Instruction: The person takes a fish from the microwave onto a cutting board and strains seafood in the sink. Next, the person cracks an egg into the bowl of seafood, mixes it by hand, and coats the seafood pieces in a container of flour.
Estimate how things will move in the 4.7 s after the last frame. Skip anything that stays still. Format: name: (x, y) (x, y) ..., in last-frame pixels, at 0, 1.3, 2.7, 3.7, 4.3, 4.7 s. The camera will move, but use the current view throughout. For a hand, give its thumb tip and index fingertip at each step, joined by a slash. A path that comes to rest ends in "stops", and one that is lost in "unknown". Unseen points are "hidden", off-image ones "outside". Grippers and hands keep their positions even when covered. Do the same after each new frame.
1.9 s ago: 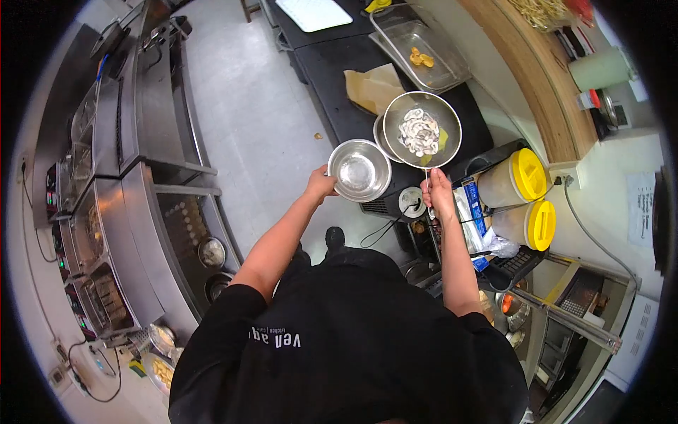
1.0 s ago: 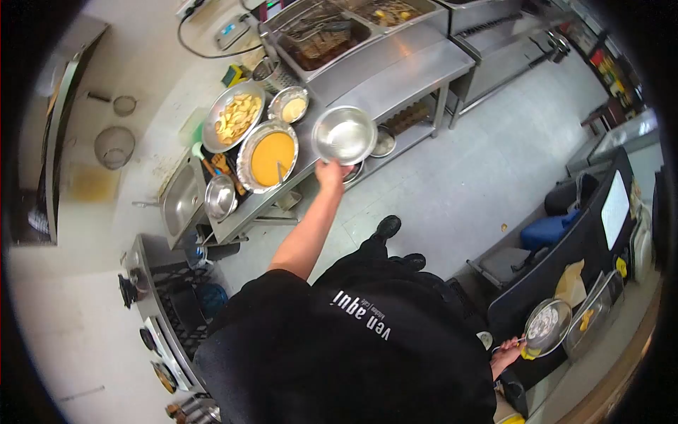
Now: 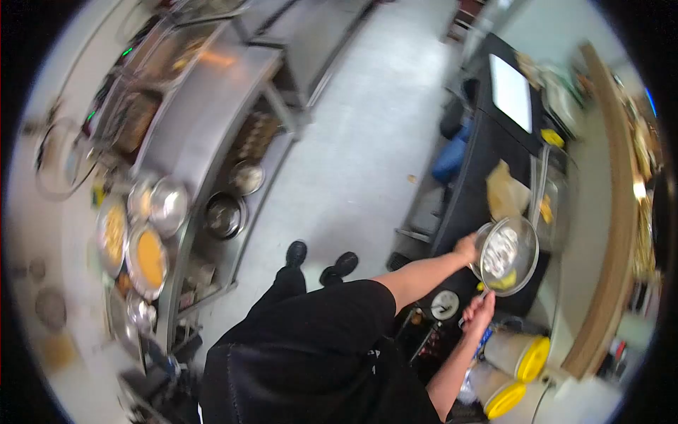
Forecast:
mesh strainer with handle: (507, 255) (92, 329) (94, 325) (110, 302) (115, 325) (119, 326)
steel mixing bowl: (489, 252) (103, 340) (109, 328) (137, 346) (150, 358) (176, 362)
raw seafood pieces: (499, 253) (97, 321) (114, 323) (139, 344) (151, 356) (176, 359)
left hand: (480, 248)/(479, 234) (113, 344)/(104, 331) (118, 334)/(116, 330) (144, 358)/(144, 352) (157, 370)/(157, 367) (176, 371)/(175, 367)
right hand: (492, 294)/(481, 290) (107, 340)/(107, 337) (110, 334)/(110, 332) (127, 322)/(129, 315) (128, 329)/(130, 327) (134, 336)/(135, 334)

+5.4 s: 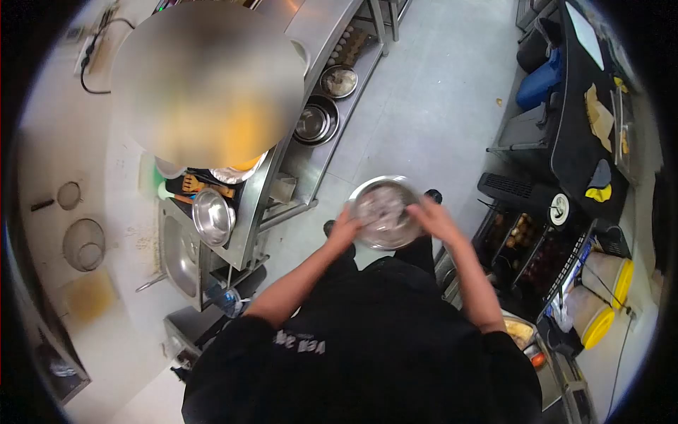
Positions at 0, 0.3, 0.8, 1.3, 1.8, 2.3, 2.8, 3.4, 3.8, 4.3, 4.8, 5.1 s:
steel mixing bowl: (385, 213) (556, 167) (586, 157) stops
raw seafood pieces: (382, 209) (553, 163) (585, 156) stops
white egg: hidden hidden hidden hidden hidden hidden hidden (382, 47) (501, 74) (536, 361) outside outside
left hand: (358, 223)/(354, 202) (538, 161)/(526, 134) (482, 138)/(479, 128) (374, 77)/(365, 74) (351, 31)/(349, 23) (351, 26)/(350, 21) (352, 27)/(351, 23) (379, 48)/(382, 45) (497, 65)/(505, 78) (543, 356)/(537, 359) outside outside
right hand: (411, 207)/(413, 203) (578, 179)/(573, 175) (596, 179)/(585, 175) (417, 89)/(417, 87) (372, 48)/(370, 50) (373, 47)/(372, 49) (379, 50)/(379, 53) (393, 47)/(397, 43) (500, 79)/(511, 73) (535, 365)/(544, 362) outside outside

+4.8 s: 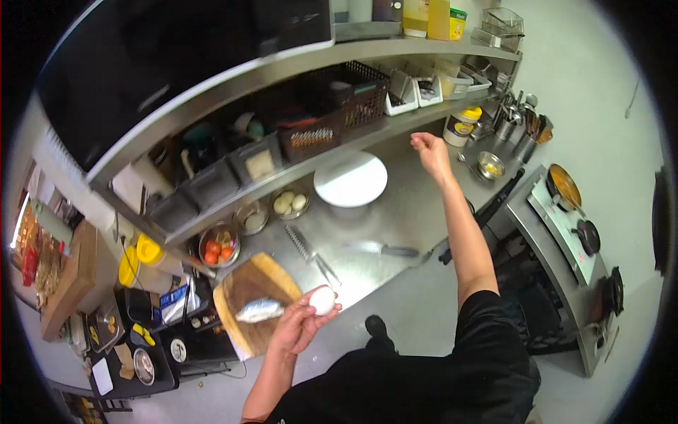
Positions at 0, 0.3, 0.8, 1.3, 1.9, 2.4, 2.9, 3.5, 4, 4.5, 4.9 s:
white egg: (323, 300) (377, 207) (308, 226) (183, 383) (136, 386) (133, 373) (135, 370) (132, 363) stops
metal spoon: hidden hidden hidden hidden (131, 382) (125, 371) (127, 361) (125, 356) (126, 356) (124, 363) (130, 360)
left hand: (314, 309)/(325, 289) (372, 211)/(378, 198) (301, 233)/(303, 218) (182, 390)/(179, 374) (137, 387)/(135, 382) (132, 374)/(133, 370) (135, 372)/(134, 365) (135, 367)/(129, 360) (132, 369)/(124, 358) (127, 376)/(121, 366) (129, 375)/(123, 366)
right hand: (416, 138)/(413, 137) (402, 87)/(402, 88) (387, 89)/(393, 84) (265, 253)/(259, 247) (138, 387)/(134, 382) (134, 377)/(132, 373) (132, 369)/(135, 365) (133, 365)/(132, 359) stops

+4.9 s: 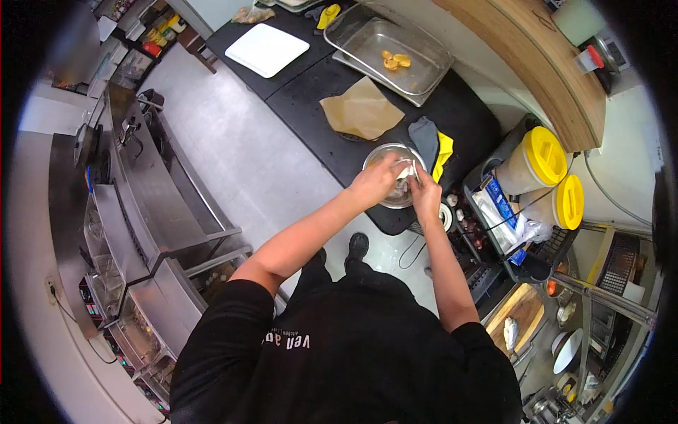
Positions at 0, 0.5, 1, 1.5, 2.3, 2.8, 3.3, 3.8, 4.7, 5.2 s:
raw seafood pieces: (398, 189) (398, 189) (398, 189) (398, 189) (398, 189) (388, 184) (380, 186) (385, 179) hidden hidden
white egg: (405, 169) (404, 169) (321, 151) (242, 88) hidden hidden hidden hidden hidden hidden
metal spoon: (414, 167) (416, 154) (336, 134) (235, 113) (420, 133) stops
left hand: (392, 180)/(406, 166) (397, 180)/(405, 160) (318, 160)/(322, 139) (244, 83)/(241, 91) (357, 176)/(358, 174) (365, 188)/(361, 187) (361, 185)/(358, 184) (314, 80)/(316, 80) (291, 1)/(289, 5) outside
right hand: (411, 176)/(415, 162) (409, 176)/(417, 162) (336, 158)/(337, 147) (234, 121)/(233, 122) (424, 144)/(427, 143) (392, 177)/(394, 168) (383, 186)/(378, 178) (382, 175)/(381, 164) (384, 166)/(394, 165) (398, 184)/(404, 181)

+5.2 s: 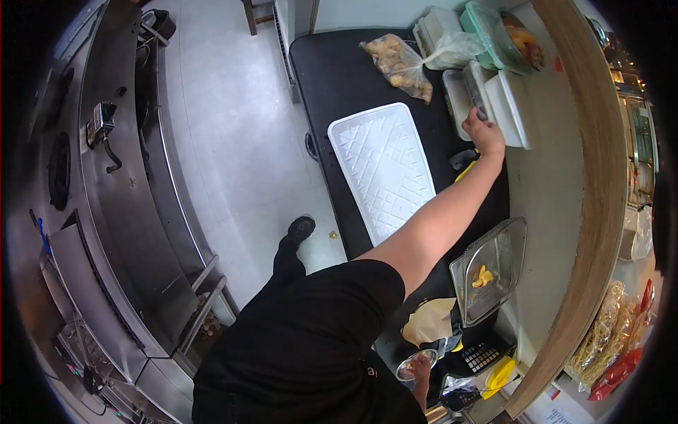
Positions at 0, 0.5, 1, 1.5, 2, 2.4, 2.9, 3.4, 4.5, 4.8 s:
rectangular flour container: (458, 104) (458, 104) (455, 99) (470, 108) (440, 117) (429, 236) (363, 343) (364, 324) (402, 285) (402, 285)
clear plastic lid with label: hidden hidden hidden (457, 97) (431, 105) (422, 216) (361, 335) (362, 316) (402, 278) (402, 278)
shallow lidded container of white crumbs: (479, 91) (478, 96) (455, 100) stops
white lidded plastic tub: (509, 108) (508, 110) (494, 111) stops
left hand: (486, 123)/(474, 108) (480, 123)/(474, 119) (458, 120)/(440, 109) (464, 99)/(442, 100) (425, 113)/(400, 104) (377, 247)/(372, 223) (327, 354)/(321, 340) (327, 336)/(318, 320) (202, 411)/(204, 407) (241, 400)/(236, 394)
right hand: (412, 359)/(416, 356) (414, 356)/(417, 354) (411, 356)/(419, 353) (417, 356)/(423, 353) (416, 358)/(433, 354) (421, 355)/(430, 350) (411, 366)/(423, 358) (411, 362)/(423, 356) (408, 341)/(415, 329) (410, 358)/(417, 353)

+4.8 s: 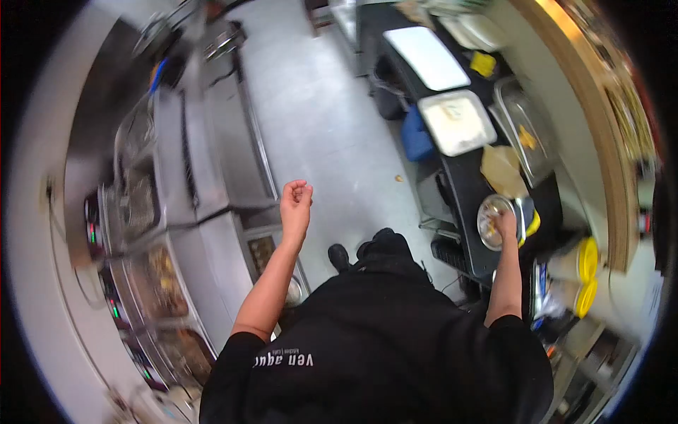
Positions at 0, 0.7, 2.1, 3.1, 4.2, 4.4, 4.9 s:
rectangular flour container: (457, 123) (457, 123) (457, 123) (441, 121) (455, 107) (457, 96) (460, 96)
clear plastic lid with label: (457, 121) (457, 121) (478, 88) (526, 135) stops
left hand: (313, 188)/(308, 182) (460, 149)/(463, 144) (477, 103)/(488, 101) (411, 117)/(410, 119) (434, 111)/(425, 102) (454, 109)/(435, 98) (454, 115)/(440, 104)

